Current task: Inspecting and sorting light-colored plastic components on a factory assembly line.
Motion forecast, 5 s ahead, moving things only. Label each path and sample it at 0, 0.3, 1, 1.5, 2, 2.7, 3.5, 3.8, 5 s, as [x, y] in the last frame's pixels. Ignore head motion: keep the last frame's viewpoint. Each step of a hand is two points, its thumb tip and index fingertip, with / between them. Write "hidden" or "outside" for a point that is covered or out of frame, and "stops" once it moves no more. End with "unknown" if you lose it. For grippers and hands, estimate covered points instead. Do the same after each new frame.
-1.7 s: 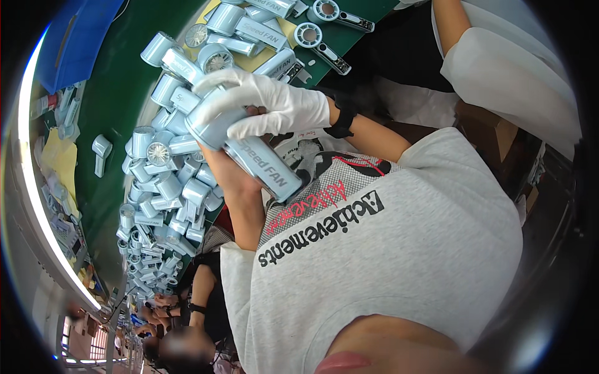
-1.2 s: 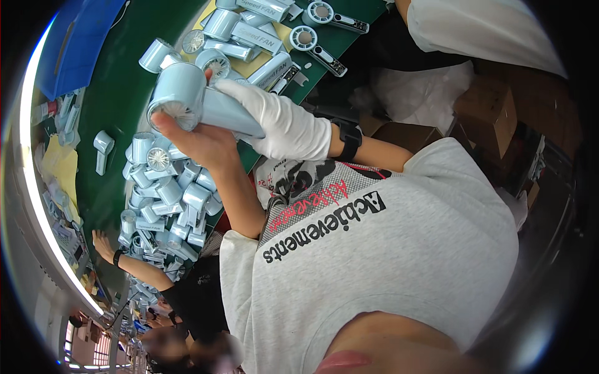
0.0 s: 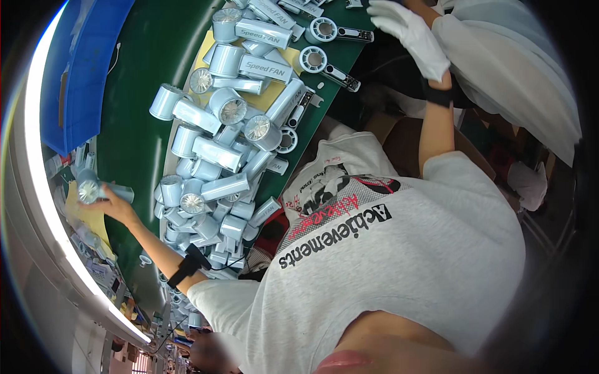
light blue handheld fan: [100, 190] [224, 209] [256, 172] [271, 188] [229, 174] [268, 110] outside hidden hidden
light blue handheld fan: [145, 259] [145, 259] [145, 259] [145, 259] [145, 259] [145, 259] [121, 238] [215, 213] [251, 209]
left hand: [106, 190]/[90, 195] [199, 225]/[211, 201] [274, 155]/[227, 154] [221, 178]/[239, 141] [186, 179]/[181, 147] [197, 160]/[199, 146] [135, 237]/[125, 234] [222, 211]/[199, 185] [194, 173]/[207, 138]
right hand: [369, 20]/[364, 4] [259, 176]/[227, 132] [251, 182]/[221, 152] [258, 187]/[236, 181] [264, 175]/[231, 142] [295, 140]/[263, 115] outside [290, 148]/[265, 116] [288, 212]/[268, 221]

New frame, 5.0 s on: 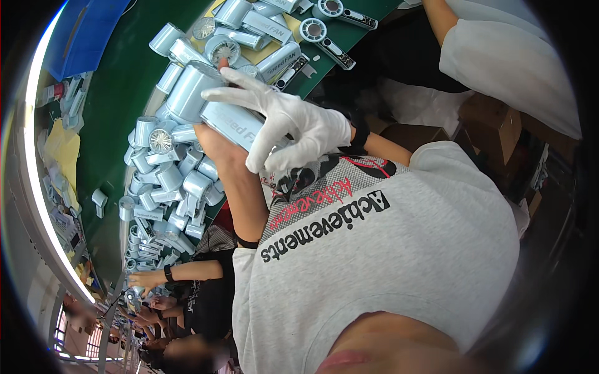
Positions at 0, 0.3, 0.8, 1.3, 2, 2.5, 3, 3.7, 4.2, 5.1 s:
light blue handheld fan: [215, 108] [220, 87] [306, 15] outside hidden hidden hidden hidden hidden hidden
light blue handheld fan: [324, 41] [324, 41] [324, 41] [324, 41] [294, 88] [251, 92] [237, 117] [195, 81] [216, 69] outside
light blue handheld fan: [99, 201] [99, 201] [99, 201] [99, 201] [99, 201] [99, 201] [99, 201] [99, 201] [99, 201] [76, 135]
left hand: [183, 100]/[210, 68] [157, 113]/[181, 71] [254, 73]/[280, 47] [332, 78]/[319, 68] [283, 90]/[295, 78] [269, 104]/[245, 83] [218, 148]/[211, 88] [138, 100]/[166, 51] [205, 58]/[235, 30] [82, 133]/[68, 135]
right hand: [271, 163]/[242, 164] [259, 130]/[234, 82] [261, 74]/[248, 79] outside [307, 73]/[310, 54] [235, 76]/[204, 45] [238, 113]/[196, 87] [253, 120]/[223, 67] [225, 85]/[210, 72] outside

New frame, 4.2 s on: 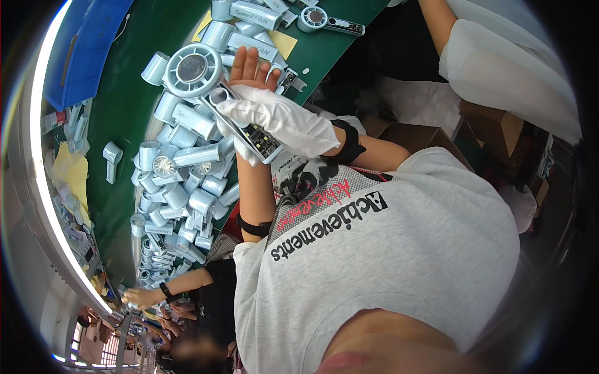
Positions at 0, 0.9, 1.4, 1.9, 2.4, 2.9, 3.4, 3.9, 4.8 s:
light blue handheld fan: [217, 95] outside hidden hidden hidden hidden hidden hidden hidden
light blue handheld fan: [111, 159] [90, 159] [239, 151] [252, 138] [228, 151] [204, 118] [232, 85] outside hidden
light blue handheld fan: hidden [112, 238] [112, 238] [112, 238] [112, 238] [112, 238] [112, 238] [112, 238] [234, 124]
left hand: [207, 83]/[232, 54] [93, 155]/[79, 157] [212, 158]/[243, 136] [248, 137]/[243, 117] [207, 175]/[214, 118] [182, 118]/[196, 93] [203, 97]/[235, 54] [118, 203]/[102, 196] [219, 144]/[246, 117]
right hand: [227, 109]/[213, 97] outside [212, 125]/[188, 115] [220, 113]/[201, 94] [236, 157]/[195, 121] [251, 160]/[218, 138] [240, 103]/[225, 111] outside [207, 99]/[187, 95]

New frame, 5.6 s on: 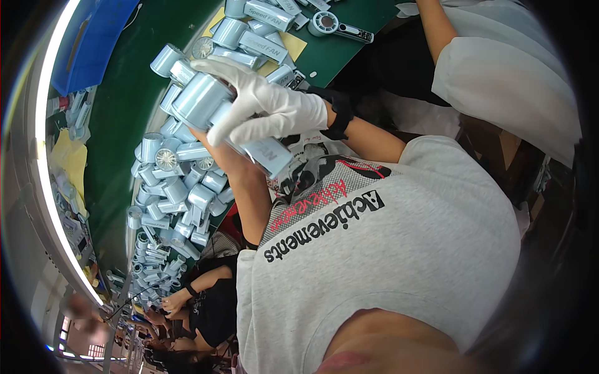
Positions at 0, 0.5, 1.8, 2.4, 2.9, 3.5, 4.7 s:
light blue handheld fan: [226, 119] [215, 90] hidden hidden hidden hidden hidden
light blue handheld fan: [337, 27] [337, 27] [312, 94] [292, 111] [250, 129] [222, 104] [342, 3]
left hand: [187, 122]/[206, 93] [175, 97]/[200, 58] [315, 102]/[299, 84] [287, 122]/[272, 103] [245, 142]/[223, 111] [164, 127]/[189, 76] [195, 158]/[177, 167]
right hand: [241, 143]/[216, 132] [252, 134]/[233, 93] [321, 92]/[325, 75] [265, 95]/[241, 78] [238, 103]/[217, 108] [258, 138]/[245, 83] [329, 6]/outside

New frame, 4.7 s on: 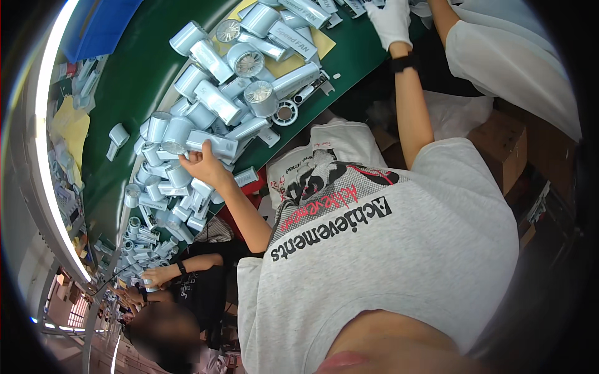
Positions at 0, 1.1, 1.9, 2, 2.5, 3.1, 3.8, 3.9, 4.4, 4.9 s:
light blue handheld fan: [194, 139] [232, 156] [223, 108] [231, 106] [344, 24] hidden hidden hidden hidden hidden
light blue handheld fan: [117, 139] [117, 139] [117, 139] [117, 139] [117, 139] [133, 47] [313, 106] [311, 116] [245, 112] [280, 101]
left hand: [203, 140]/[182, 147] [222, 170]/[221, 118] [167, 125]/[202, 72] [186, 105]/[211, 64] [144, 78]/[137, 69] [143, 82]/[136, 73] [297, 111]/[252, 86] [297, 112]/[246, 88] [203, 99]/[232, 64] [196, 93]/[236, 43]
right hand: [365, 4]/outside [224, 120]/[206, 123] [264, 139]/[238, 94] [260, 135]/[241, 99] [345, 45]/[333, 23] [383, 4]/outside [265, 95]/[250, 69] [267, 85]/[252, 66] [283, 167]/[267, 159] [280, 136]/[258, 110]

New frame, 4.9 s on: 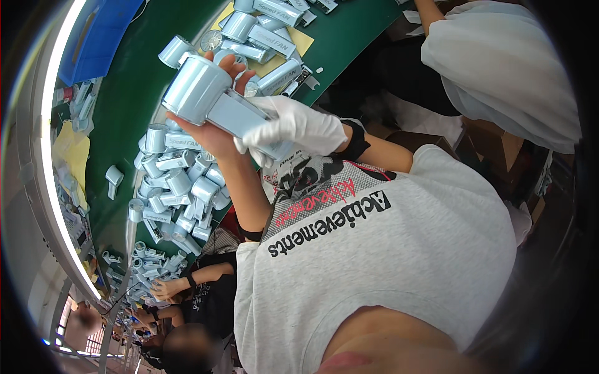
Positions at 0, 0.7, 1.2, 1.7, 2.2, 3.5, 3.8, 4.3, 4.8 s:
light blue handheld fan: [217, 101] outside outside hidden hidden hidden hidden hidden hidden
light blue handheld fan: [113, 180] [113, 180] [97, 158] [217, 165] [255, 100] [208, 99] [222, 83] outside hidden
left hand: [171, 111]/[204, 60] [119, 149]/[105, 147] [120, 166]/[104, 162] [196, 168]/[228, 158] [294, 122]/[238, 101] [163, 109]/[191, 58] [200, 78]/[210, 52] [240, 122]/[209, 102] [228, 126]/[209, 108]
right hand: [251, 144]/[231, 121] [355, 14]/outside outside [173, 131]/[169, 102] [245, 104]/[229, 74] [246, 147]/[222, 98] [240, 93]/[215, 98] outside [273, 88]/[266, 74]

